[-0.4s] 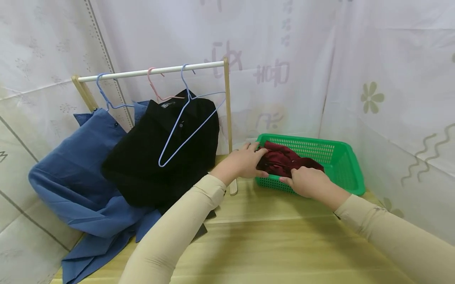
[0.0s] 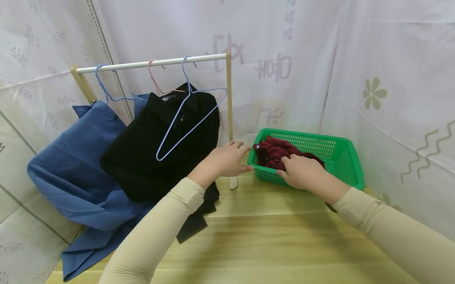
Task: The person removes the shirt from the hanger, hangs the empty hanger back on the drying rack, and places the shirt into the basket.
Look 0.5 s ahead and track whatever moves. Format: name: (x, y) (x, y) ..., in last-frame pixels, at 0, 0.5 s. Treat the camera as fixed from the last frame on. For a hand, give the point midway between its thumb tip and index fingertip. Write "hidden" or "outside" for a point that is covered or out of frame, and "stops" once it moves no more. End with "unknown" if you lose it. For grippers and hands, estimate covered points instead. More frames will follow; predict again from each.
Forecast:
dark red shirt: (286, 155) (281, 166)
left hand: (261, 159) (217, 133)
right hand: (290, 169) (260, 142)

